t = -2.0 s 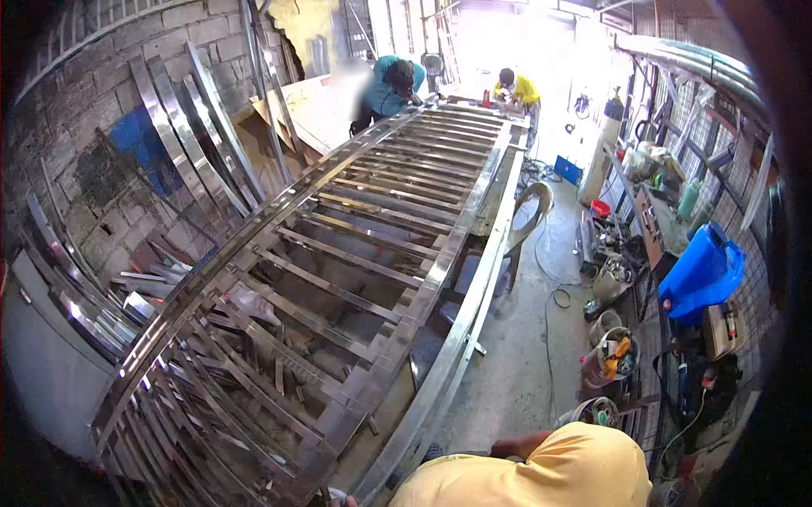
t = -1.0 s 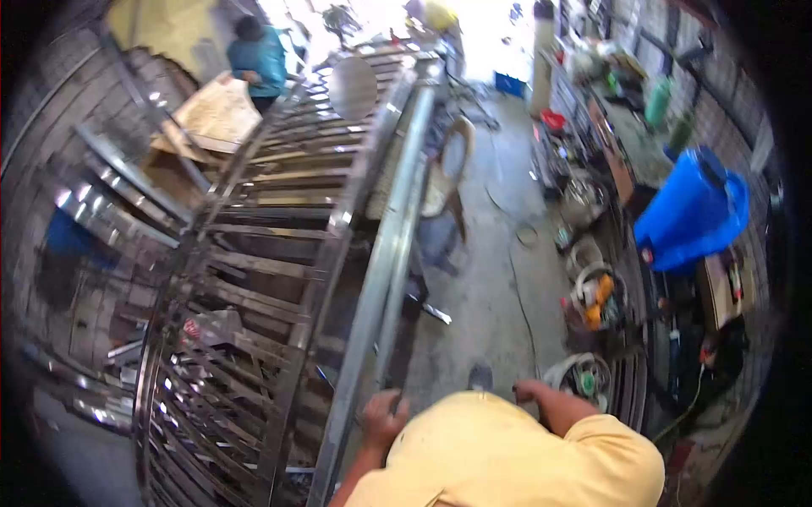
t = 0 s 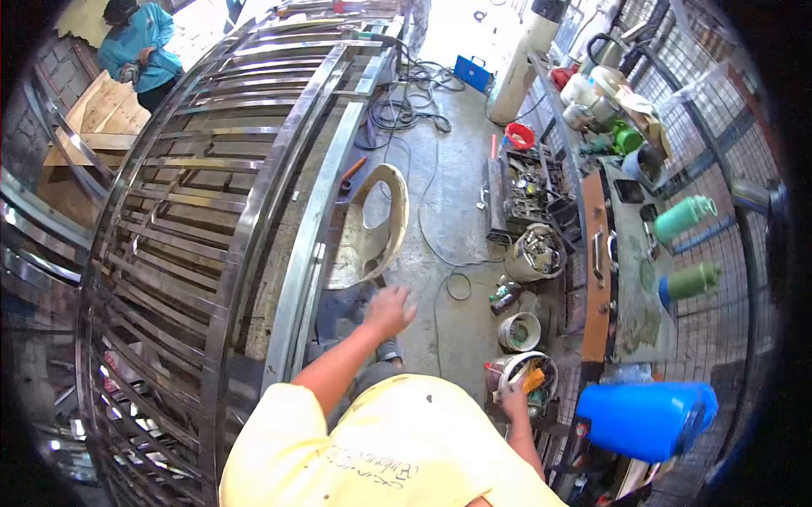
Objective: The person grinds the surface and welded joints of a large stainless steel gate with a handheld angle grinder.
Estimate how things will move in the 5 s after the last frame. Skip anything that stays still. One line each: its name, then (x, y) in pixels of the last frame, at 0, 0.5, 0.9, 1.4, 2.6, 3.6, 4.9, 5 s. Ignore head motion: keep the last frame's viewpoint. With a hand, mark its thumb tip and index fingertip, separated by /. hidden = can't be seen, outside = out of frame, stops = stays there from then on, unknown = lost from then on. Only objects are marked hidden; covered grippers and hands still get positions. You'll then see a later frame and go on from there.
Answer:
green and silver angle grinder: (369, 39) (369, 39) (369, 39) (369, 39) (363, 37) (398, 31) (339, 43) (333, 51)
left hand: (415, 308)/(408, 289) (396, 226)/(388, 212) (364, 281)/(356, 276) (375, 274)/(365, 280) (313, 72)/(309, 76) (352, 58)/(344, 56) (325, 57)/(338, 60) (321, 63)/(330, 67)
right hand: (502, 386)/(502, 388) (516, 330)/(518, 329) (515, 187)/(516, 191) (474, 163)/(479, 165) (360, 35)/(360, 39) (387, 28)/(393, 25) (342, 20)/(329, 43) (333, 28)/(320, 51)

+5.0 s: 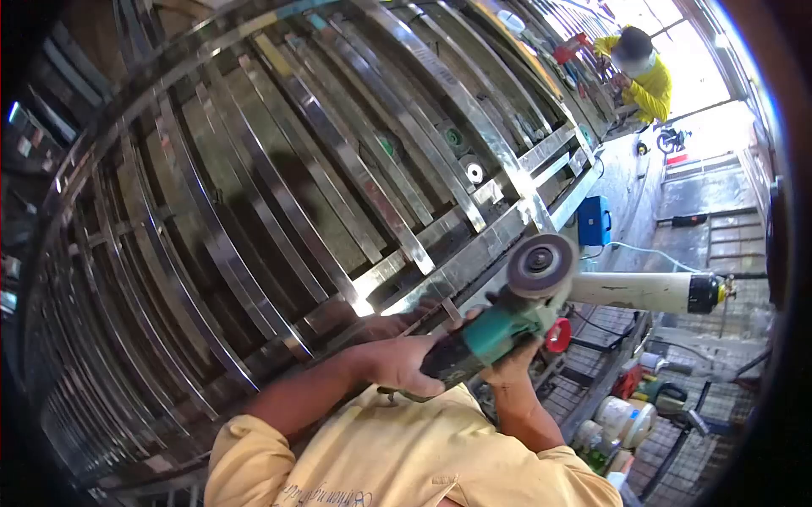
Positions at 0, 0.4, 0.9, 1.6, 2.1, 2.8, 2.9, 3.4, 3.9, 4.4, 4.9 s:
green and silver angle grinder: (497, 327) (421, 317) (387, 330) (393, 326) (405, 324) (404, 325) (404, 323) (400, 331) (404, 322) (402, 323) (399, 337)
left hand: (445, 391)/(461, 351) (434, 382)/(415, 336) (391, 393)/(404, 352) (373, 379)/(420, 316) (385, 376)/(427, 307) (384, 368)/(426, 302) (385, 368)/(427, 303) (379, 383)/(418, 318) (383, 362)/(426, 298) (381, 369)/(421, 300) (383, 384)/(418, 321)
right hand: (542, 340)/(485, 298) (449, 348)/(418, 313) (394, 375)/(369, 342) (385, 365)/(368, 318) (397, 357)/(376, 315) (392, 359)/(374, 333) (395, 355)/(375, 328) (392, 362)/(371, 322) (392, 357)/(375, 339) (392, 357)/(375, 336) (386, 376)/(368, 333)

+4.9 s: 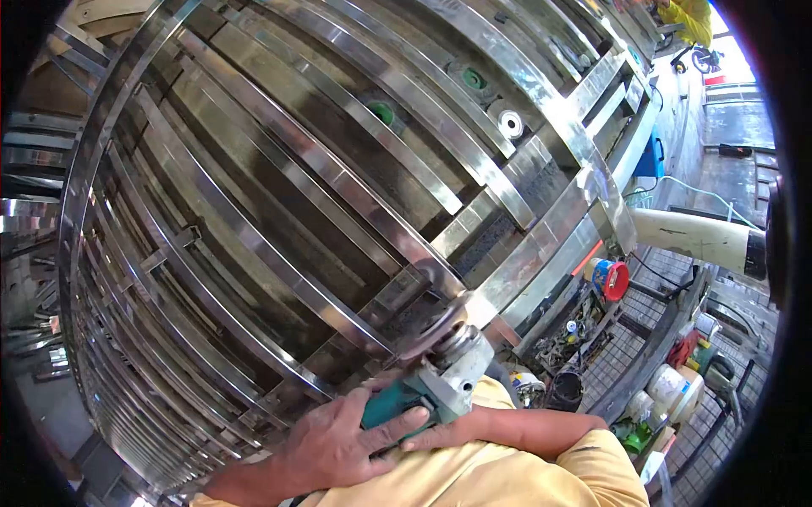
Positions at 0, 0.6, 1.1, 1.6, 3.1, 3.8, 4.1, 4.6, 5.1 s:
green and silver angle grinder: (421, 387) (427, 372) (429, 364) (498, 326) (521, 291) (513, 308) (521, 298) (519, 299) (464, 343)
left hand: (398, 455)/(431, 410) (394, 441)/(440, 382) (391, 444)/(435, 378) (461, 417)/(521, 326) (512, 375)/(565, 266) (504, 390)/(557, 297) (513, 382)/(565, 283) (507, 387)/(562, 284) (458, 426)/(495, 347)
right hand: (401, 449)/(380, 394) (405, 428)/(392, 395) (406, 426)/(387, 400) (472, 388)/(450, 343) (518, 366)/(484, 336) (518, 384)/(478, 352) (522, 374)/(489, 343) (520, 376)/(485, 354) (471, 418)/(431, 387)

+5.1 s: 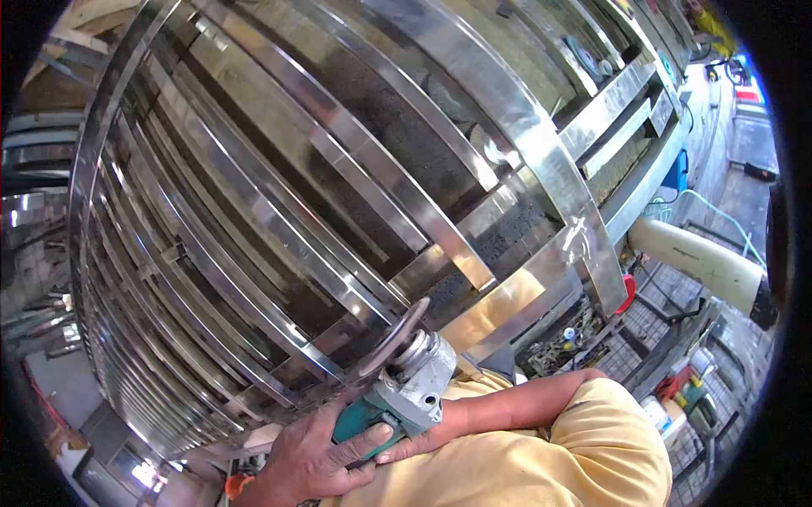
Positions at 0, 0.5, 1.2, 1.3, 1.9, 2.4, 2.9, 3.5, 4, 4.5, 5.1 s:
green and silver angle grinder: (388, 399) (372, 397) (315, 441) (301, 448) (294, 444) (301, 436) (305, 436) (301, 438) (303, 439) (303, 438) (298, 445)
left hand: (373, 464)/(392, 426) (341, 449)/(362, 420) (306, 489)/(312, 467) (295, 493)/(297, 471) (271, 480)/(280, 460) (269, 476)/(286, 447) (271, 475)/(292, 446) (272, 479)/(290, 453) (274, 478)/(291, 452) (271, 478)/(291, 451) (273, 481)/(287, 462)
right hand: (382, 462)/(355, 428) (360, 456)/(334, 422) (316, 487)/(295, 460) (304, 490)/(286, 465) (295, 481)/(283, 463) (294, 477)/(283, 457) (296, 476)/(281, 456) (296, 479)/(283, 461) stops

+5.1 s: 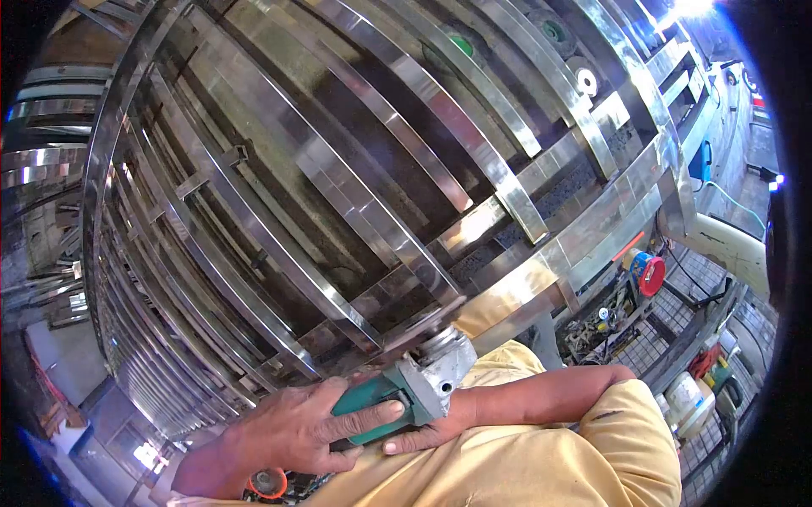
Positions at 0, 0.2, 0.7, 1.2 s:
green and silver angle grinder: (400, 392) (406, 384) (423, 386) (551, 367)
left hand: (355, 454)/(406, 410) (352, 447)/(409, 398) (375, 445)/(432, 414) (483, 431)/(515, 402)
right hand: (390, 455)/(364, 424) (391, 451)/(365, 422) (412, 457)/(369, 397) (562, 419)/(549, 344)

